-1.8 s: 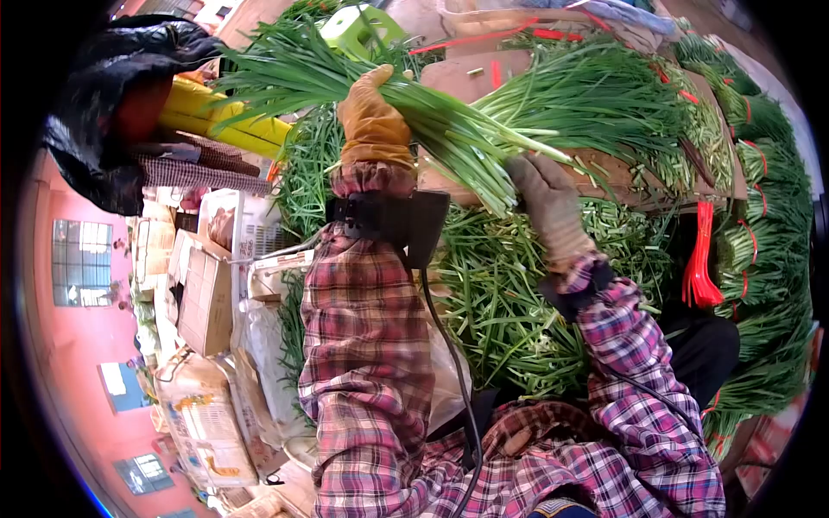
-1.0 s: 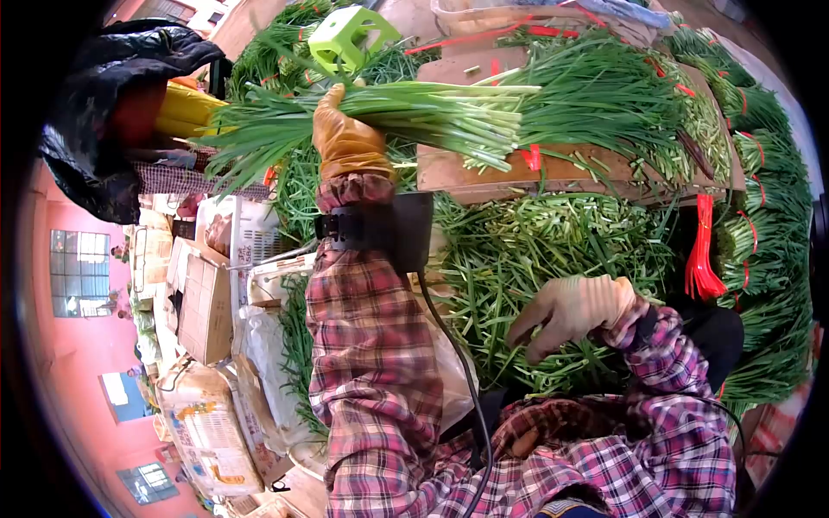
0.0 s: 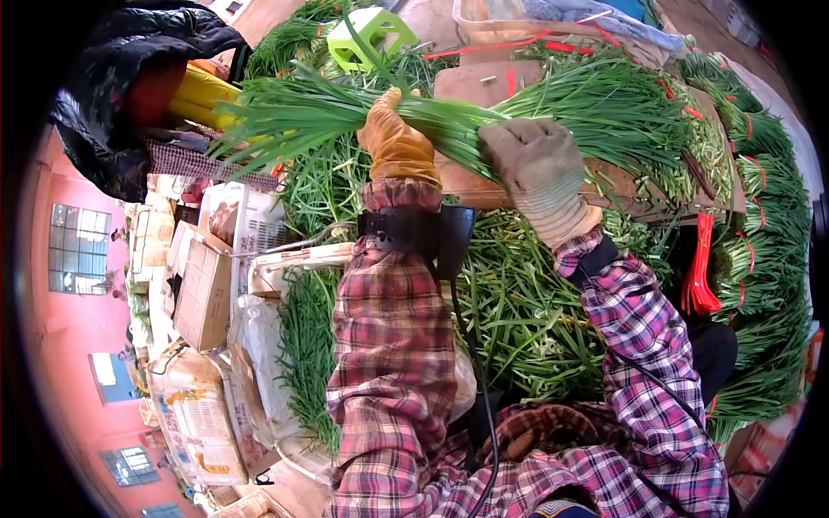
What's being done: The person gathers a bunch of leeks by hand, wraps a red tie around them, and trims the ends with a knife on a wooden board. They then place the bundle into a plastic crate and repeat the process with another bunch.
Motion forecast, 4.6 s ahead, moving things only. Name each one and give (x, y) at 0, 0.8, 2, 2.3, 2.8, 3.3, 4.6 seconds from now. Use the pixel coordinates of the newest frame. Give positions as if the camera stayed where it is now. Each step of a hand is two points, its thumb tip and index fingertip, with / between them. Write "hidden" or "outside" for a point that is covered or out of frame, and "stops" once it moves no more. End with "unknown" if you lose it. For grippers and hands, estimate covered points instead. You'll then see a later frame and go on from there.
small bunch of green leeks: (395, 114) (422, 125) (427, 140) (437, 138) (430, 144) (379, 170) (357, 234)
left hand: (382, 87)/(386, 86) (405, 91)/(408, 93) (395, 114)/(403, 109) (416, 119)/(415, 114) (418, 126)/(412, 121) (333, 137)/(342, 125) (312, 197)/(311, 148)
right hand: (498, 145)/(491, 124) (653, 134)/(624, 132) (522, 167)/(541, 139) (577, 172)/(586, 149) (541, 147)/(540, 132) (601, 318)/(590, 302) (495, 285)/(500, 264)

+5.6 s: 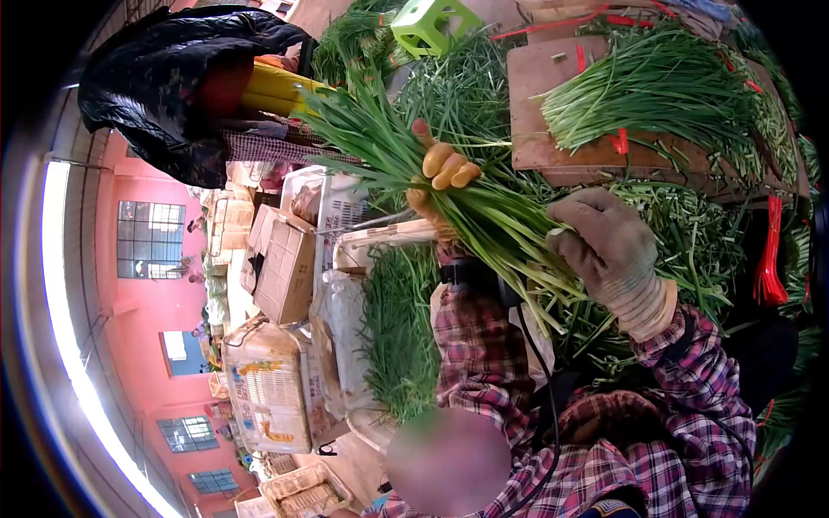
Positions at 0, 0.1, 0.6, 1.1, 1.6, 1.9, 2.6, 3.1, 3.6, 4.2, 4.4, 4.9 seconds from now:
small bunch of green leeks: (447, 192) (448, 191) (461, 197) (454, 196) (451, 225) (449, 224) (441, 227) (438, 240) (438, 237) (439, 236) (426, 241) (441, 235)
left hand: (407, 187)/(412, 123) (409, 184)/(412, 121) (417, 184)/(420, 122) (415, 180)/(414, 158) (391, 197)/(377, 145) (397, 195)/(383, 153) (400, 203)/(391, 160) (378, 217)/(364, 170) (389, 218)/(367, 180) (395, 212)/(375, 174) (372, 223)/(358, 183) (392, 217)/(373, 166)
right hand: (562, 229)/(561, 208) (556, 226)/(555, 207) (567, 205)/(565, 190) (601, 325)/(612, 321) (574, 260)/(552, 245) (604, 260)/(603, 238) (597, 215)/(587, 209) (648, 267)/(649, 264) (588, 290)/(589, 279) (576, 264)/(576, 256) (663, 247)/(671, 245) (552, 248)/(546, 232)

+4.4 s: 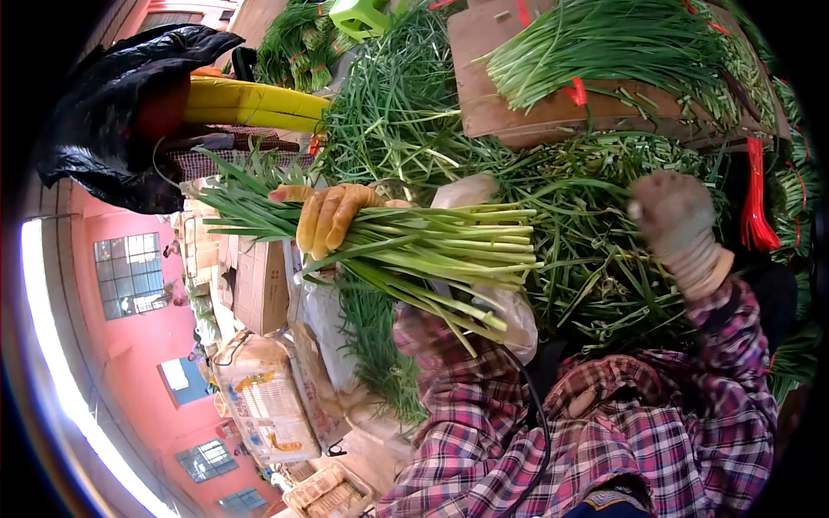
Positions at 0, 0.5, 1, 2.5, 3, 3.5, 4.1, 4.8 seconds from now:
small bunch of green leeks: (365, 233) (378, 225) (407, 215) (408, 196) (410, 218) (389, 230) (414, 220) (408, 224)
left hand: (306, 225)/(281, 185) (322, 215)/(290, 165) (339, 200)/(319, 148) (367, 181)/(367, 123) (397, 211)/(407, 169) (340, 230)/(344, 201) (361, 210)/(340, 146) (355, 203)/(338, 151)
right hand: (638, 201)/(647, 198) (507, 219)/(498, 202) (591, 183)/(583, 179) (511, 305)/(514, 204) (534, 252)/(527, 234) (669, 246)/(675, 239) (540, 227)/(537, 217) (604, 258)/(591, 173)

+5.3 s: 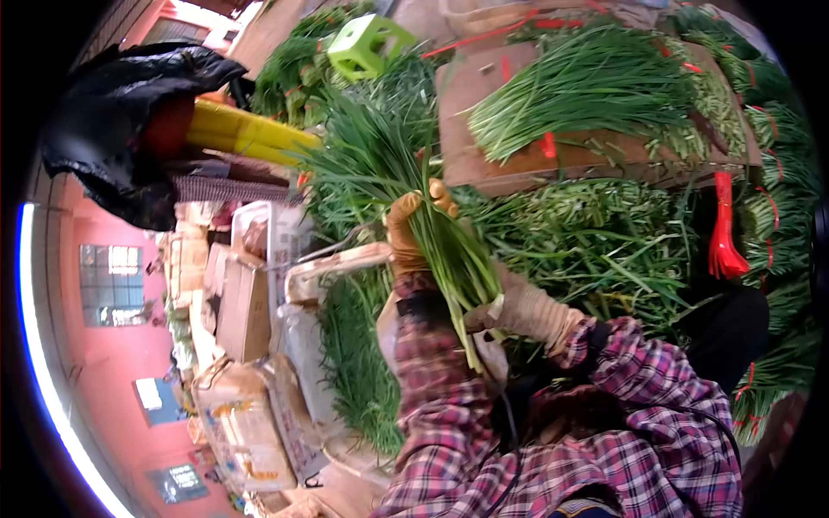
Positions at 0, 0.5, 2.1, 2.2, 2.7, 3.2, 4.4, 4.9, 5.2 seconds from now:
small bunch of green leeks: (412, 207) (479, 72) hidden hidden hidden hidden hidden hidden hidden
large bundle of green leeks: (580, 91) (580, 91) (578, 93) (572, 88) (544, 88) (549, 92) (581, 94) (577, 90) (581, 86)
red plastic tie: (548, 144) (548, 144) (548, 144) (548, 144) (548, 144) (548, 144) (548, 144) (548, 144) (529, 126)
left hand: (408, 195)/(427, 150) (487, 39)/(502, 51) (522, 125)/(507, 82) (522, 123)/(503, 80) (436, 113)/(426, 107) (454, 104)/(430, 99) (524, 141)/(494, 90) (531, 135)/(499, 90) (523, 133)/(501, 93)
right hand: (467, 319)/(466, 257) (477, 201)/(469, 182) (471, 207)/(472, 205) (499, 203)/(500, 201) (496, 96)/(495, 80) (495, 91)/(498, 79) (506, 91)/(505, 83) (578, 143)/(561, 124) (541, 140)/(532, 132)

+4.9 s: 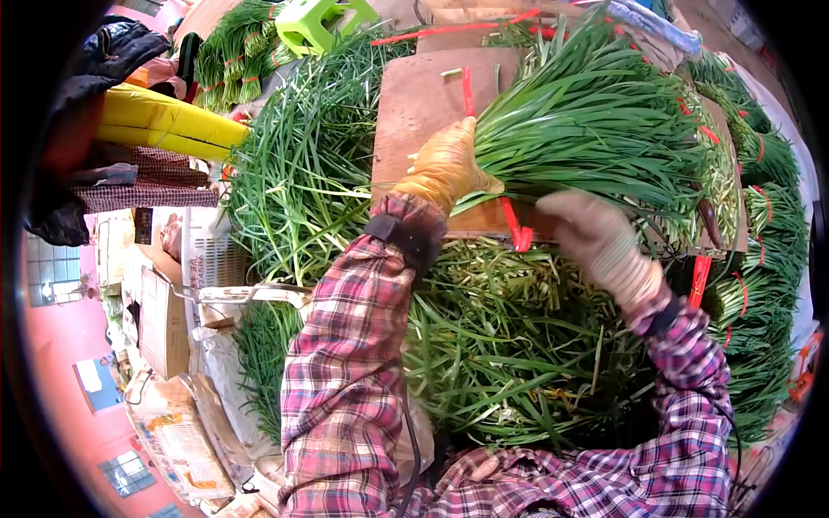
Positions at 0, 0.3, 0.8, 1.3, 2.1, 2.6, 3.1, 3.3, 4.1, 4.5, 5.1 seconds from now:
large bundle of green leeks: (570, 135) (577, 131) (568, 132) (565, 124) (576, 128) (570, 123) (576, 130) (578, 127) (578, 147) (604, 179) (572, 50)
red plastic tie: (513, 220) (497, 188) (488, 159) (471, 120) (483, 142) (484, 135) (499, 144) (502, 145) (528, 203) (542, 231) (536, 124)
left hand: (494, 185)/(464, 114) (484, 180)/(466, 117) (504, 179)/(467, 127) (503, 183)/(470, 129) (483, 172)/(482, 126) (501, 180)/(471, 135) (510, 168)/(477, 129) (504, 165)/(486, 127) (512, 173)/(507, 162) (589, 161)/(589, 184) (553, 77)/(532, 62)
right hand: (559, 225)/(544, 197) (510, 211)/(500, 198) (475, 100)/(483, 97) (463, 103)/(459, 97) (488, 172)/(490, 151) (484, 127)/(480, 115) (495, 141)/(496, 134) (488, 142)/(488, 111) (522, 179)/(530, 177) (556, 244)/(570, 241) (584, 151)/(576, 131)

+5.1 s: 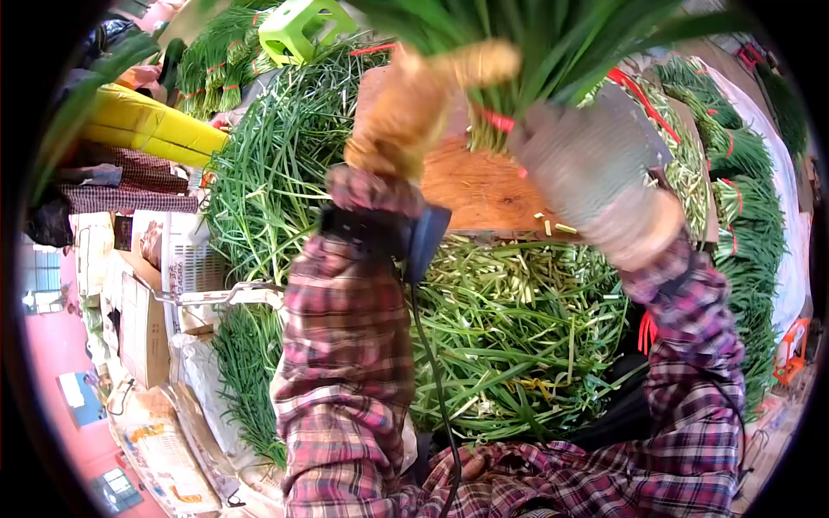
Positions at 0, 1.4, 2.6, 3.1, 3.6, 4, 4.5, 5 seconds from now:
large bundle of green leeks: (531, 54) (560, 146) (559, 136) (547, 131) stops
red plastic tie: (500, 123) (490, 171) (484, 141) (475, 143) (473, 136) (470, 131) (480, 137) (489, 143)
left hand: (510, 77)/(496, 67) (477, 195)/(457, 119) (485, 165)/(470, 132) (493, 180)/(469, 125) (485, 161)/(472, 137) (472, 145)/(470, 134) (475, 157)/(468, 131) (490, 176)/(471, 125)
right hand: (544, 145)/(536, 127) (488, 154)/(497, 156) (496, 157)/(493, 121) (479, 137)/(481, 132) (484, 150)/(497, 138) (477, 155)/(478, 136) (469, 151)/(471, 141) (491, 127)/(486, 120)

